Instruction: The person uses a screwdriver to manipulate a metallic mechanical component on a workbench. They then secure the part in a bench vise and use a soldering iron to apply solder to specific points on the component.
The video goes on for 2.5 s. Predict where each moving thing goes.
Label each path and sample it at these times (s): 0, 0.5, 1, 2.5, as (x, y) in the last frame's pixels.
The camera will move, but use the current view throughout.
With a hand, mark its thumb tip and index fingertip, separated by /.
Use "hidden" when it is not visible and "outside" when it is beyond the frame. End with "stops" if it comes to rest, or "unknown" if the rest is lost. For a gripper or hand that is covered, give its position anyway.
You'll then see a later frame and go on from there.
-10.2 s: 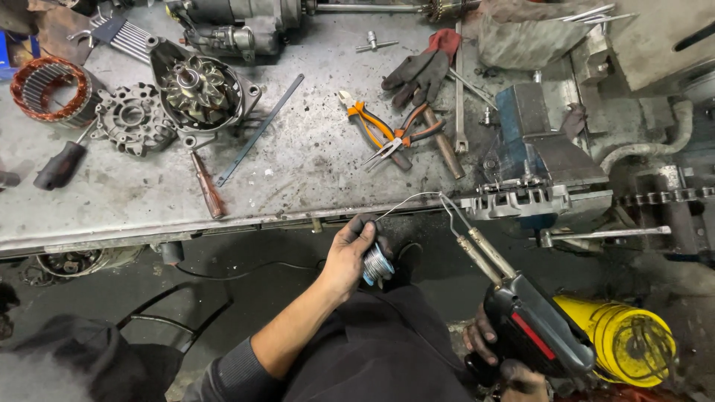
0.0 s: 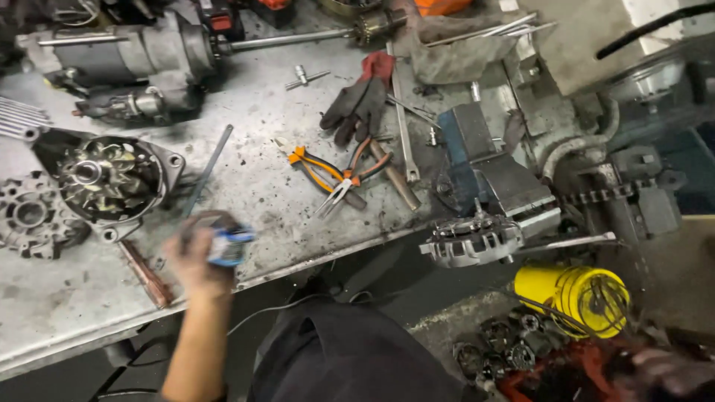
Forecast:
blue spool of solder wire: (228, 246) (391, 239) (387, 226) (205, 332)
left hand: (207, 236)/(211, 222) (403, 213)/(404, 218) (398, 198)/(401, 199) (234, 320)/(248, 330)

